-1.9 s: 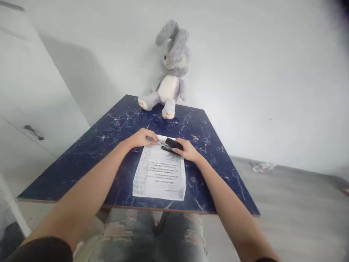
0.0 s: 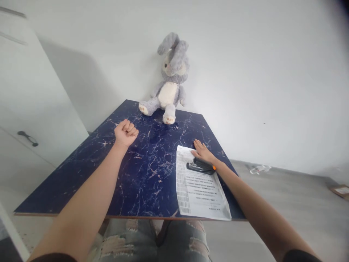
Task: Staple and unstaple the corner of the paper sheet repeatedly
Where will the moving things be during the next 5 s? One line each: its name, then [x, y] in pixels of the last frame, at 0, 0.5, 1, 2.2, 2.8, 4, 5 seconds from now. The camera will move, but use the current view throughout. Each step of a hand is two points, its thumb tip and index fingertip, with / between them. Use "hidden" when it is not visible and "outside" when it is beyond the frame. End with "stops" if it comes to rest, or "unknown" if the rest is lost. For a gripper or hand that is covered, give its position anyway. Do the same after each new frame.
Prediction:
black stapler with orange button: [201, 167] [148, 151] [143, 153] [170, 156] [198, 141] [200, 153] [202, 155]
printed white paper sheet: [201, 184] [146, 170] [139, 174] [169, 175] [169, 165] [168, 164] [170, 169]
left hand: [127, 118]/[123, 131] [92, 116]/[99, 130] [100, 115]/[104, 130] [158, 140]/[157, 141] [157, 134]/[154, 134] [158, 133]/[154, 133] [163, 137]/[163, 136]
right hand: [191, 150]/[192, 142] [140, 140]/[140, 132] [137, 142]/[135, 133] [170, 164]/[170, 157] [204, 131]/[195, 135] [200, 148]/[192, 153] [197, 151]/[193, 156]

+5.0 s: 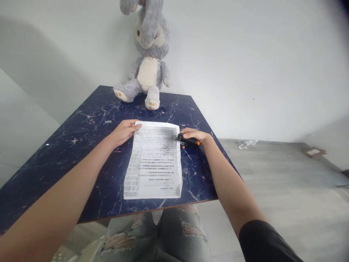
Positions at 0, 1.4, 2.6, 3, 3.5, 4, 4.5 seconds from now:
black stapler with orange button: [189, 140] [191, 140] [188, 146] [188, 128] [153, 146] [156, 149] [155, 149]
left hand: [143, 126]/[145, 125] [143, 126]/[144, 123] [143, 126]/[145, 124] [142, 128]/[142, 120] [149, 136]/[154, 134] [139, 119]/[149, 131] [138, 117]/[149, 131]
right hand: [183, 137]/[180, 142] [188, 134]/[182, 142] [179, 144]/[177, 147] [185, 118]/[181, 126] [155, 151]/[154, 149] [169, 155]/[159, 151] [167, 153]/[159, 148]

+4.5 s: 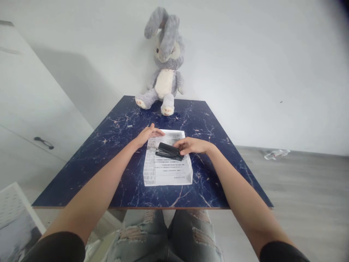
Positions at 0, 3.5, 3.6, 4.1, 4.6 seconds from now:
black stapler with orange button: [170, 151] [174, 142] stops
left hand: [155, 122]/[164, 135] [144, 125]/[147, 130] [146, 126]/[149, 131] [131, 128]/[131, 123] [135, 130]/[134, 124]
right hand: [181, 156]/[173, 151] [208, 125]/[208, 123] [216, 129]/[213, 126] [192, 128]/[190, 129] [179, 147]/[175, 140]

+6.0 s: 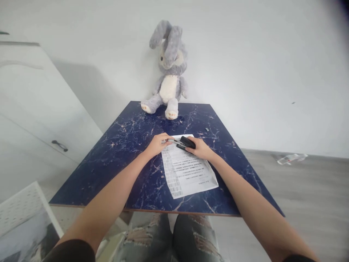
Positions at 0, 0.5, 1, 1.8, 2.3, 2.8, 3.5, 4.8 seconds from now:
black stapler with orange button: [186, 143] [184, 147] [183, 147] [183, 146] [184, 148] [177, 153] [205, 154] [175, 151]
printed white paper sheet: [187, 167] [185, 171] [185, 171] [185, 171] [185, 171] [185, 171] [207, 170] [176, 167]
left hand: [172, 141]/[174, 140] [170, 137]/[171, 134] [173, 144]/[175, 142] [175, 147]/[176, 145] [168, 149]/[172, 144] [169, 154]/[172, 144] [152, 125]/[152, 130] [145, 128]/[145, 134]
right hand: [186, 148]/[184, 142] [185, 151]/[182, 145] [185, 151]/[182, 147] [185, 151]/[183, 147] [185, 153]/[183, 149] [176, 158]/[174, 153] [207, 138]/[209, 132] [172, 135]/[175, 128]

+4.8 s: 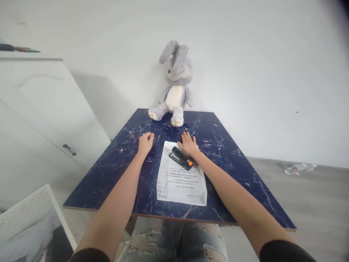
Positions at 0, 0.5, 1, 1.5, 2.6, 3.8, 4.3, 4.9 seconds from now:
black stapler with orange button: [181, 158] [183, 159] [208, 138] [214, 138] [208, 141] [213, 138] [209, 141] [208, 141]
printed white paper sheet: [182, 174] [184, 174] [183, 167] [181, 166] [178, 160] [179, 163] [177, 151] [177, 152]
left hand: [153, 135]/[153, 140] [167, 145]/[168, 145] [167, 139]/[165, 138] [171, 143]/[169, 141] [167, 138]/[167, 135] [171, 143]/[170, 136] [165, 136]/[162, 130] [165, 135]/[163, 130]
right hand: [178, 143]/[180, 136] [178, 151]/[181, 151] [210, 132]/[206, 132] [223, 131]/[215, 133] [211, 134]/[206, 134] [221, 130]/[216, 132] [218, 129]/[210, 133] [222, 131]/[212, 136]

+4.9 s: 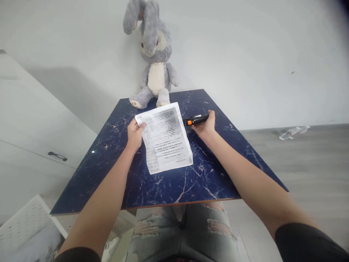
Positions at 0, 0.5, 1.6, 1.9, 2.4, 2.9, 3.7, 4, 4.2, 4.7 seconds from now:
black stapler with orange button: [196, 120] [196, 120] [197, 121] [201, 122] [197, 128] [194, 132] [189, 142] [199, 138] [204, 134] [208, 136]
printed white paper sheet: [164, 138] [165, 140] [165, 161] [164, 168] [163, 169] [165, 175] [166, 180] [168, 174] [170, 165] [174, 159]
left hand: [147, 122]/[145, 117] [148, 124]/[147, 118] [161, 129]/[161, 129] [163, 133]/[164, 133] [165, 135]/[166, 135] [166, 139]/[167, 138] [168, 144]/[169, 145] [168, 141]/[166, 142] [164, 136]/[164, 137] [162, 135]/[163, 135]
right hand: [210, 106]/[200, 113] [208, 104]/[198, 113] [212, 105]/[198, 110] [213, 105]/[199, 113] [197, 108]/[188, 119] [178, 128]/[187, 136] [168, 150]/[174, 148] [175, 131]/[184, 135] [202, 107]/[196, 124] [222, 118]/[208, 122]

